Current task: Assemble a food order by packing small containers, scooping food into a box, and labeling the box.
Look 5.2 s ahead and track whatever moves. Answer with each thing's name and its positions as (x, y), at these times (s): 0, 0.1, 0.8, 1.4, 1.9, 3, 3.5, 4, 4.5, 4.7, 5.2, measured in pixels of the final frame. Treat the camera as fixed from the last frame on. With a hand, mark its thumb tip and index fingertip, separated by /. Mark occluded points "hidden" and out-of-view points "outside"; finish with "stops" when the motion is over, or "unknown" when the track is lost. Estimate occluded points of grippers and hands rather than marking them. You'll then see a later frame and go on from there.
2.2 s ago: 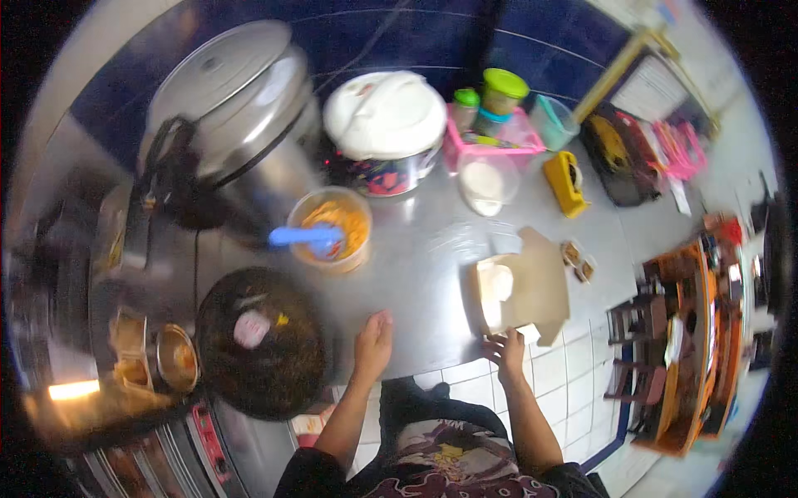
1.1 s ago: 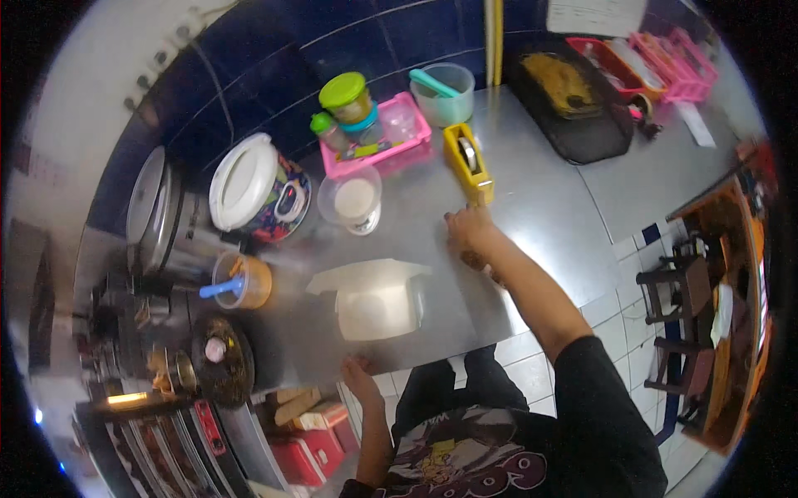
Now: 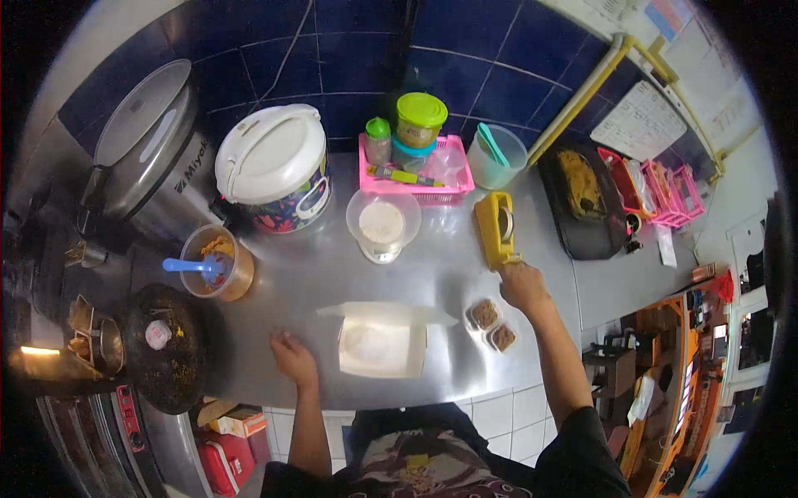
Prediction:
small clear container of brown food: (484, 314) (484, 314) (484, 314) (484, 314) (479, 314) (467, 324) (485, 334) (497, 323) (497, 285) (496, 282) (491, 281)
small clear plastic lid: hidden hidden (488, 214) (485, 321) (478, 313) (467, 322) (485, 332) (497, 322) (496, 284) (494, 282) (489, 281)
left hand: (287, 329)/(276, 325) (293, 326)/(278, 323) (281, 335)/(273, 334) (487, 301)/(479, 296) (477, 296)/(469, 289) (462, 308)/(453, 311) (477, 320)/(464, 324) (491, 306)/(484, 321) (489, 237)/(482, 247) (507, 245)/(500, 253) (507, 297)/(499, 298)
right hand: (502, 275)/(502, 269) (485, 233)/(488, 234) (484, 213)/(485, 215) (487, 354)/(479, 351) (487, 332)/(489, 323) (479, 309)/(478, 308) (498, 317)/(490, 325) (510, 301)/(499, 315) (513, 268)/(505, 270) (512, 265)/(505, 267) (506, 263)/(498, 266)

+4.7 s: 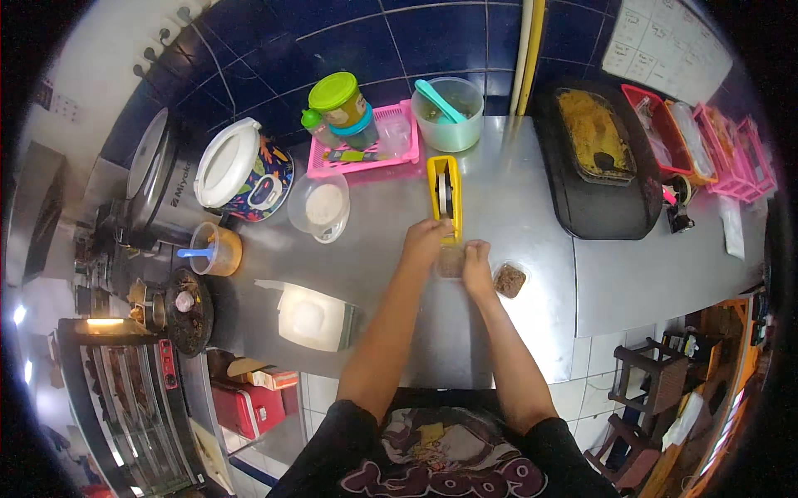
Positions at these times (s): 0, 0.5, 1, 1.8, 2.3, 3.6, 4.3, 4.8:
small clear container of brown food: (450, 261) (450, 260) (456, 261) (452, 296) (456, 280) (341, 314) (338, 313) (333, 317)
small clear plastic lid: (450, 260) (450, 258) (456, 260) (452, 294) (456, 279) (340, 313) (338, 312) (333, 317)
small clear plastic lid: hidden hidden hidden hidden hidden hidden (564, 298) (507, 273)
left hand: (451, 218)/(452, 226) (456, 280)/(451, 280) (425, 249)/(420, 244) (452, 244)/(456, 247) (448, 255)/(446, 259) (345, 307)/(339, 305) (319, 311)/(317, 311) (340, 335)/(335, 333)
right hand: (471, 241)/(469, 242) (468, 239)/(466, 241) (473, 237)/(469, 244) (471, 271)/(466, 282) (466, 263)/(470, 257) (410, 154)/(414, 151) (573, 289)/(572, 293) (496, 300)/(515, 277)

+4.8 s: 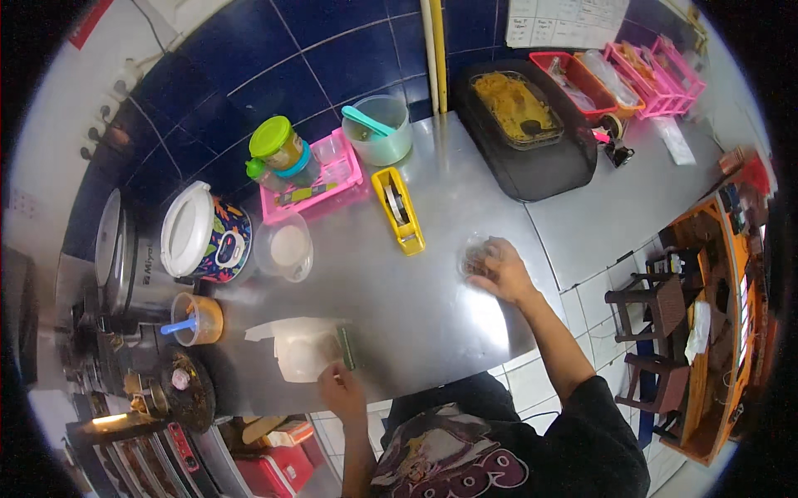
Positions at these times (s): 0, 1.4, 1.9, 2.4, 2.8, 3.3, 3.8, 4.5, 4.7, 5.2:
small clear container of brown food: (476, 263) (473, 262) (475, 251) (472, 280) (435, 309) (427, 276) (427, 264) (421, 260) (422, 262) (430, 285)
small clear plastic lid: (475, 255) (473, 260) (475, 249) (472, 278) (434, 308) (427, 275) (427, 263) (421, 259) (421, 261) (430, 284)
left hand: (340, 363)/(335, 363) (454, 259)/(451, 259) (465, 244)/(457, 231) (457, 263)/(457, 273) (417, 298)/(429, 300) (390, 256)/(396, 261) (421, 259)/(419, 263) (415, 275)/(409, 274) (397, 262)/(391, 261) (405, 242)/(399, 241)
right hand: (473, 283)/(484, 256) (473, 281)/(460, 243) (476, 245)/(478, 221) (469, 252)/(472, 238) (438, 283)/(438, 302) (434, 252)/(436, 272) (428, 238)/(422, 245) (427, 234)/(422, 250) (428, 238)/(422, 248) (439, 262)/(434, 274)

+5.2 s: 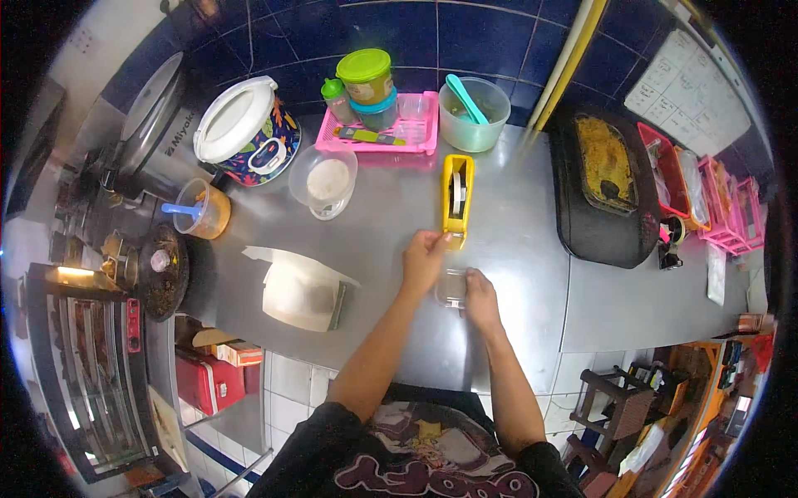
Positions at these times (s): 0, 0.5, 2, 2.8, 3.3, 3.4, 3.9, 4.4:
white paper takeout box: (302, 290) (302, 290) (443, 348) (651, 289) stops
small clear container of brown food: (453, 288) (455, 287) (623, 334) (655, 299) stops
small clear plastic lid: (453, 286) (455, 285) (624, 333) (655, 299) stops
left hand: (446, 232)/(440, 228) (459, 244)/(459, 246) (403, 328)/(398, 336) (668, 361)/(659, 352) (676, 357)/(668, 377) (703, 358)/(690, 378) (694, 342)/(696, 321) (680, 342)/(691, 314)
right hand: (470, 269)/(458, 277) (472, 262)/(465, 275) (636, 327)/(628, 322) (639, 389)/(643, 370) (705, 380)/(707, 367) (690, 378)/(696, 373) (638, 401)/(634, 404) (626, 395)/(632, 389)

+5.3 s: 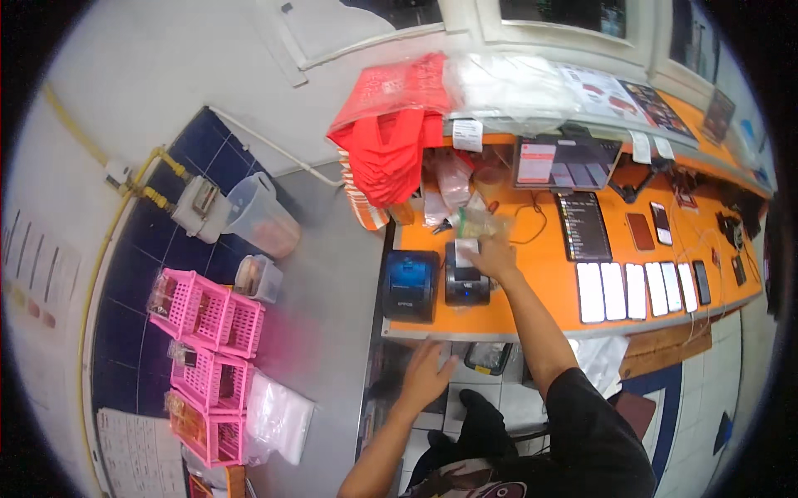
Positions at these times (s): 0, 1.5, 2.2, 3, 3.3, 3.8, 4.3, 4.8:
white printed order label: (466, 253) outside outside outside outside outside outside outside
small dark sauce packet: hidden (175, 373) (175, 373) (166, 350) outside outside outside outside
small clear bag of greens: hidden hidden hidden hidden hidden hidden (220, 477) outside
left hand: (456, 358)/(445, 341) outside outside outside outside outside outside outside
right hand: (466, 252)/(481, 238) outside (208, 362)/(211, 357) (165, 349)/(165, 340) outside outside (224, 487)/(226, 482) outside

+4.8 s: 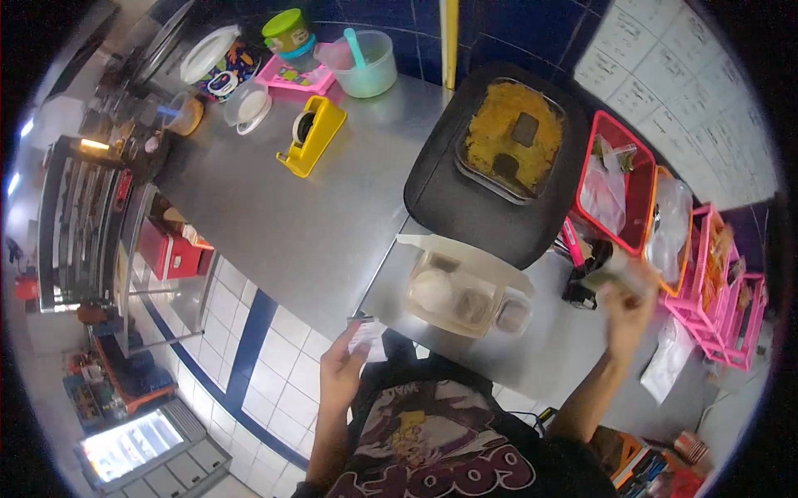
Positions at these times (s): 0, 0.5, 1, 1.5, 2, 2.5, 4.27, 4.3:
white printed order label: (367, 339) (384, 241) (404, 185) outside (385, 189) (368, 273) hidden hidden
dark translucent food cover: (499, 162) (499, 162) (521, 140) (575, 42) (551, 50) stops
dark serving scoop: (506, 166) (506, 166) (506, 166) (498, 199) (513, 175) (512, 181) (545, 290) (541, 301)
small clear bag of greens: (620, 271) (476, 275) stops
left hand: (366, 344)/(360, 320) (393, 220)/(401, 221) (424, 146)/(424, 166) outside (384, 157)/(389, 150) (348, 268)/(349, 257) (420, 291)/(428, 277) (422, 289)/(432, 272)
right hand: (606, 283)/(634, 257) (514, 314)/(526, 303) (603, 286)/(607, 275) (513, 209)/(512, 202) (529, 205)/(519, 167) (517, 210)/(517, 167) (559, 301)/(555, 305) (552, 316)/(546, 316)

